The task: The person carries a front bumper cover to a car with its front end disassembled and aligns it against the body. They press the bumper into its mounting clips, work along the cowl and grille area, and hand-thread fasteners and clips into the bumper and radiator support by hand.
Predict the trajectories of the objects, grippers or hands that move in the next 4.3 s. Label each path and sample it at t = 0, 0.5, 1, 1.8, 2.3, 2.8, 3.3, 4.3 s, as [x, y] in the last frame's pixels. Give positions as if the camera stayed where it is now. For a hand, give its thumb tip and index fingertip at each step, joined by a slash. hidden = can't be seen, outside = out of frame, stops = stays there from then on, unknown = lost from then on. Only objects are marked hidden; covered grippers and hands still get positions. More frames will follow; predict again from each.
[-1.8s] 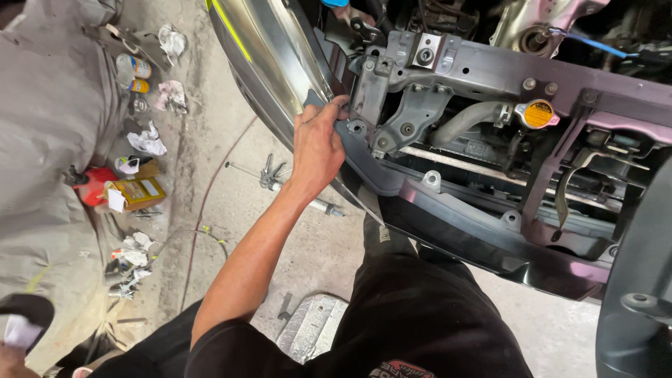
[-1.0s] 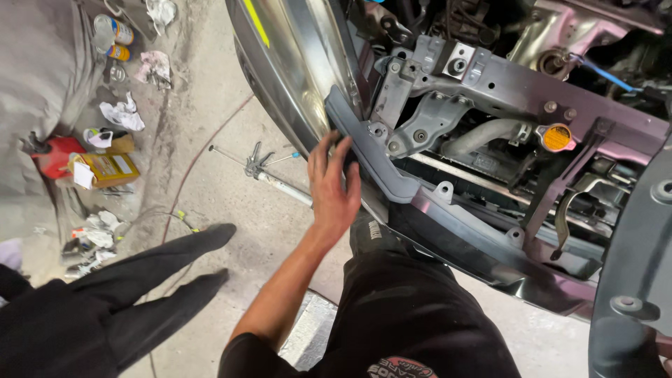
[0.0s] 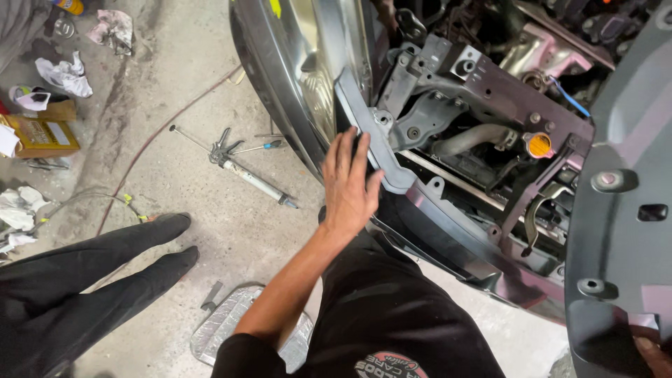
gray plastic radiator cover panel: [628, 231] [590, 248] [587, 249] [609, 257] [539, 246] [544, 237] [541, 220] [533, 236]
left hand: [381, 170]/[364, 134] [359, 121]/[376, 84] [387, 137]/[382, 91] [385, 128]/[383, 92] [360, 139]/[357, 106] [333, 134]/[317, 88] [371, 148]/[334, 97] [375, 164]/[351, 129]
right hand: [625, 315]/[617, 309] [592, 336]/[583, 330] [591, 342]/[590, 333] [610, 359]/[625, 335] [596, 319]/[604, 286] [581, 261]/[570, 224] [559, 224]/[562, 192] [553, 261]/[548, 226]

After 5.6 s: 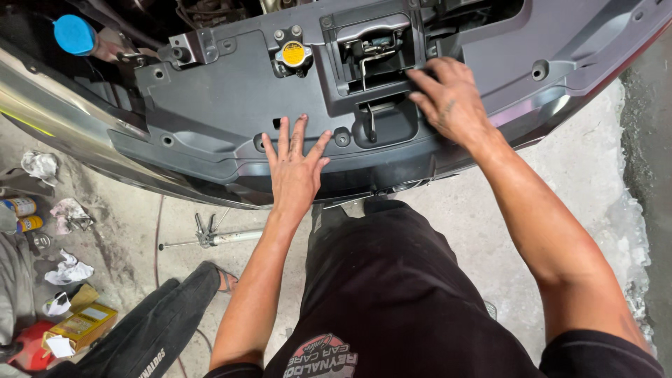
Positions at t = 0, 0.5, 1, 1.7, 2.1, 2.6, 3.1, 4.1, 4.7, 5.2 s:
left hand: [328, 158]/[332, 132] [319, 156]/[313, 130] [309, 159]/[295, 129] [386, 106]/[409, 81] [394, 111]/[397, 89] [399, 107]/[379, 103] [389, 76]/[372, 101] [430, 107]/[402, 87] [423, 110]/[397, 95] [417, 116]/[399, 90]
right hand: [414, 96]/[412, 71] [414, 121]/[417, 97] [460, 123]/[463, 102] [479, 132]/[484, 113] [471, 144]/[471, 120] [477, 134]/[479, 110] [484, 121]/[493, 87] [507, 117]/[496, 94] [555, 71]/[572, 28] [597, 59]/[595, 37]

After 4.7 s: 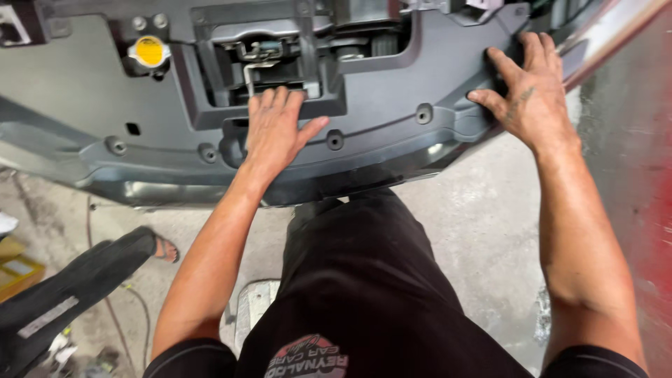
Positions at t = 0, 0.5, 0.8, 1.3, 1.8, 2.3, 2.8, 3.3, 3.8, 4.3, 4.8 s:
gray plastic radiator cover panel: [268, 110] [259, 112] [249, 113] [262, 110] [322, 91] [346, 82] [335, 72] [330, 81] [331, 85] [292, 78] [292, 78]
left hand: [326, 121]/[302, 100] [320, 127]/[304, 95] [319, 127]/[304, 93] [322, 131]/[302, 98] [310, 132]/[304, 98] [255, 142]/[237, 111] [208, 149]/[192, 119] [96, 134]/[73, 101] [39, 130]/[13, 97] [133, 132]/[125, 112] [228, 110]/[216, 82]
right hand: [471, 100]/[494, 55] [511, 95]/[513, 70] [555, 78]/[551, 60] [493, 95]/[496, 74] [367, 145]/[362, 115] [358, 131]/[350, 100] [262, 151]/[250, 102] [266, 157]/[255, 106] [274, 149]/[254, 106] [240, 141]/[226, 103] outside

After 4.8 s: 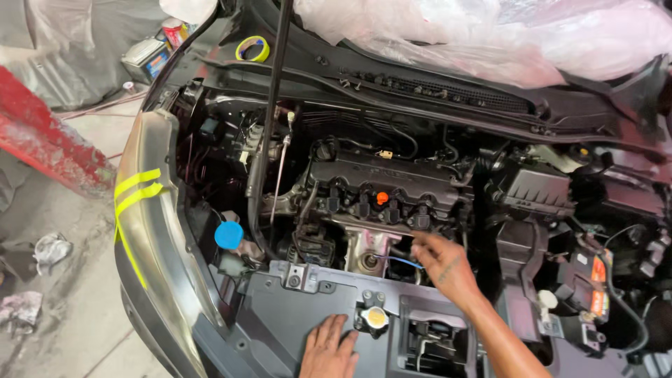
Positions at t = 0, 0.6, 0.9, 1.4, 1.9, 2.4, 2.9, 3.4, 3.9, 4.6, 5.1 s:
handful of black plastic push clips: [397, 87] [397, 87] [397, 87] [397, 87] [414, 83] [405, 86] [437, 87] [389, 79] [395, 82] [410, 79] [406, 69]
left hand: [354, 360]/[353, 334] [376, 232]/[376, 220] [354, 110]/[351, 98] [340, 91]/[330, 75] [342, 95]/[333, 83] stops
right hand: [417, 249]/[414, 237] [420, 280]/[420, 266] [434, 257]/[434, 248] [410, 93]/[409, 84] [412, 86]/[413, 79] [391, 95]/[401, 93] [444, 70]/[437, 74] [385, 92]/[382, 77] [386, 90]/[392, 82] [408, 70]/[408, 69] [397, 68]/[410, 74]

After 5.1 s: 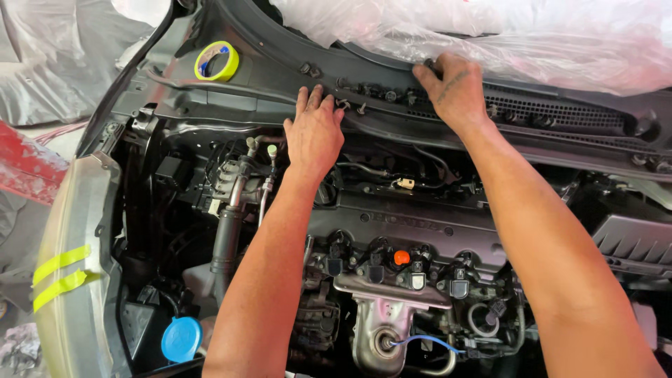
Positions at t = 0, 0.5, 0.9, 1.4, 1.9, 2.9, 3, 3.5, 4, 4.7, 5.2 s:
handful of black plastic push clips: [433, 73] [460, 91] [414, 90] [442, 85] [411, 89] [390, 87] [390, 86] [394, 75] [372, 84] [379, 86] [380, 77]
right hand: [419, 68]/[437, 75] [467, 63]/[449, 65] [402, 101]/[398, 87] [445, 63]/[432, 64] [398, 92]/[401, 81] [373, 87]/[386, 82] [376, 94]/[388, 88] [383, 53]/[381, 63] [357, 87]/[358, 78] [364, 91]/[361, 80] [366, 74]/[364, 62]

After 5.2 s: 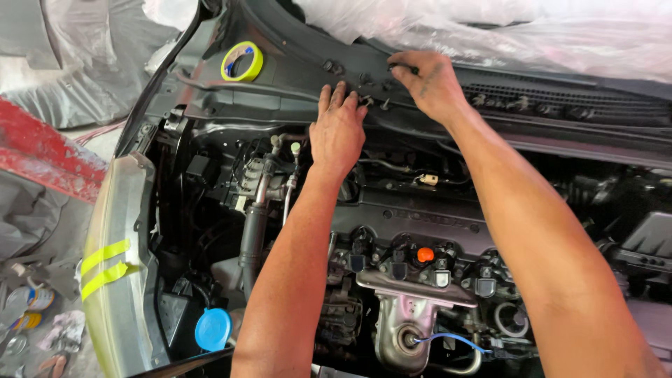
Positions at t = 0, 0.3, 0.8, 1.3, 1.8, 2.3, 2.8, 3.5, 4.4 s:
handful of black plastic push clips: [405, 71] [459, 128] [487, 341] outside outside outside outside outside hidden
left hand: [362, 111]/[354, 95] [360, 108]/[354, 94] [399, 295]/[438, 287] outside outside outside outside outside outside
right hand: [391, 68]/[389, 56] [462, 105]/[452, 101] [478, 319]/[467, 303] outside outside outside outside outside outside

